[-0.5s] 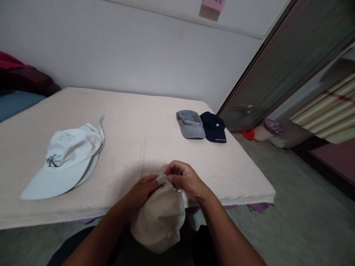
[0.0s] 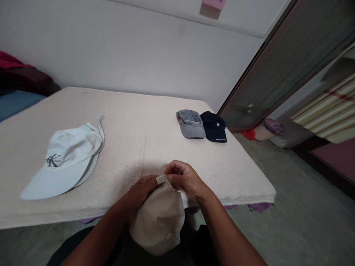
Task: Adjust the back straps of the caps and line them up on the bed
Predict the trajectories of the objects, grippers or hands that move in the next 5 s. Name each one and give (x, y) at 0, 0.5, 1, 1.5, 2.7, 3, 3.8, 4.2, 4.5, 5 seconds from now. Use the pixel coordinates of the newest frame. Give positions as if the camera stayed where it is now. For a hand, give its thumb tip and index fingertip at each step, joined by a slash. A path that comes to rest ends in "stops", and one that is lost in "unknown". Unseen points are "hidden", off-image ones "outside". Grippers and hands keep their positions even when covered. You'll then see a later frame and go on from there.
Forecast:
right hand: (168, 177)/(167, 174) (167, 177)/(167, 174) (166, 178)/(165, 176) (164, 176)/(165, 173) (167, 184)/(162, 177) (167, 179)/(165, 171) stops

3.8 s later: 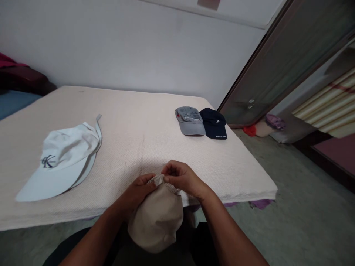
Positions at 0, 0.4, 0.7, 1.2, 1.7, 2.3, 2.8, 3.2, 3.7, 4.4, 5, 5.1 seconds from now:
beige cap: (156, 216) (156, 216) (155, 217) (156, 216) (156, 217) (158, 220) (157, 220) (157, 220) (156, 224) (157, 222) (158, 219) (159, 219)
left hand: (160, 181)/(165, 179) (162, 181)/(167, 181) (163, 183)/(168, 182) (162, 180)/(166, 180) (157, 173)/(161, 180) (162, 181)/(165, 184) (163, 183)/(166, 185) (163, 184)/(165, 187) (162, 185)/(163, 189) (163, 183)/(162, 188) stops
right hand: (163, 179)/(163, 175) (164, 178)/(164, 173) (163, 178)/(164, 174) (163, 176)/(165, 173) (165, 178)/(164, 174) (164, 179)/(168, 180) (167, 182)/(169, 182) (166, 182)/(168, 183) (168, 184)/(168, 183) (168, 184)/(169, 183) (166, 181)/(168, 181) (166, 181)/(168, 181)

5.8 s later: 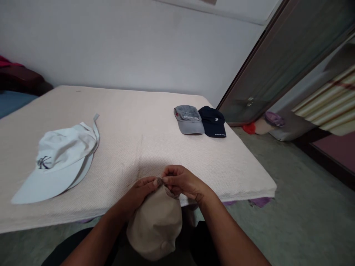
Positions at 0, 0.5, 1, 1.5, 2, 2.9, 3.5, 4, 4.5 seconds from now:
beige cap: (155, 222) (155, 219) (155, 218) (157, 218) (159, 217) (168, 220) (150, 184) (156, 170) (146, 153)
left hand: (161, 180)/(168, 184) (158, 179)/(153, 178) (158, 180)/(156, 182) (148, 182)/(151, 183) (152, 179)/(157, 183) (170, 189)/(178, 188) (123, 154)/(130, 154) (134, 156)/(137, 155) unknown
right hand: (162, 180)/(164, 180) (159, 187)/(157, 178) (160, 186)/(156, 181) (162, 187)/(161, 181) (163, 189)/(161, 182) (174, 190)/(167, 182) (180, 168)/(178, 167) (179, 152)/(177, 151) (168, 150)/(164, 147)

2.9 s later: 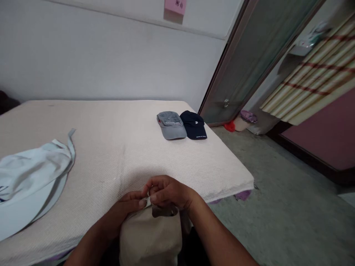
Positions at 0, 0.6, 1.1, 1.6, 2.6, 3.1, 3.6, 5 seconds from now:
beige cap: (151, 235) (133, 198) (142, 182) (131, 166) (146, 128) stops
white CK logo cap: (27, 181) (27, 181) (27, 181) (27, 181) (27, 181) (27, 181) (27, 181) (80, 158)
left hand: (149, 202)/(158, 199) (99, 171)/(108, 169) (111, 171)/(115, 170) unknown
right hand: (152, 202)/(145, 195) (158, 177)/(158, 176) (158, 160)/(157, 160) (147, 160)/(144, 157) (151, 150)/(152, 148) (147, 158)/(147, 158) (147, 158)/(147, 158) unknown

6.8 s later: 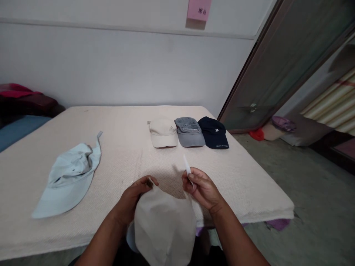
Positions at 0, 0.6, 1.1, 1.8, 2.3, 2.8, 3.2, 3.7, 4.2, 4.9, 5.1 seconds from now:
white CK logo cap: (165, 225) (168, 224) (168, 228) (169, 229) (171, 229) (171, 230) (171, 231) (171, 232) (171, 234) (171, 236) (172, 238)
left hand: (155, 188)/(159, 185) (161, 184)/(168, 185) (164, 189)/(168, 191) (170, 191)/(172, 196) (169, 192)/(172, 192) (164, 190)/(169, 189) (164, 189)/(168, 190) (165, 192)/(168, 193) (165, 198)/(172, 198) (169, 197)/(167, 201) (172, 198)/(172, 204)
right hand: (188, 175)/(185, 176) (176, 180)/(178, 187) (169, 186)/(169, 189) (170, 180)/(169, 189) (176, 182)/(176, 188) (175, 185)/(176, 191) (174, 189)/(176, 194) (172, 191)/(175, 195) (174, 195)/(177, 199) (176, 198)/(178, 200) (176, 201)/(177, 202)

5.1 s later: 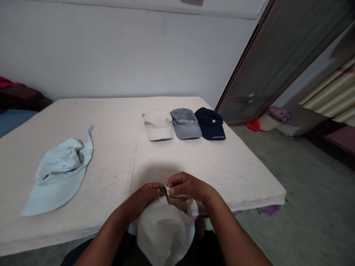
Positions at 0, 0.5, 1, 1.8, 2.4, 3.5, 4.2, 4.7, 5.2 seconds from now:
white CK logo cap: (165, 230) (165, 231) (165, 230) (166, 231) (166, 231) (168, 227) (168, 226) (171, 226) (175, 228)
left hand: (165, 191)/(165, 197) (166, 192)/(169, 196) (167, 190)/(169, 197) (167, 190)/(169, 195) (168, 190)/(173, 193) (165, 190)/(165, 192) (164, 185)/(167, 188) (166, 189)/(169, 189) (171, 192)/(175, 190)
right hand: (170, 193)/(170, 195) (168, 192)/(172, 196) (167, 192)/(167, 189) (167, 190)/(169, 190) (167, 189)/(160, 183) (166, 177)/(164, 178) (171, 171)/(167, 179) (174, 181)/(171, 177) (173, 184)/(170, 180)

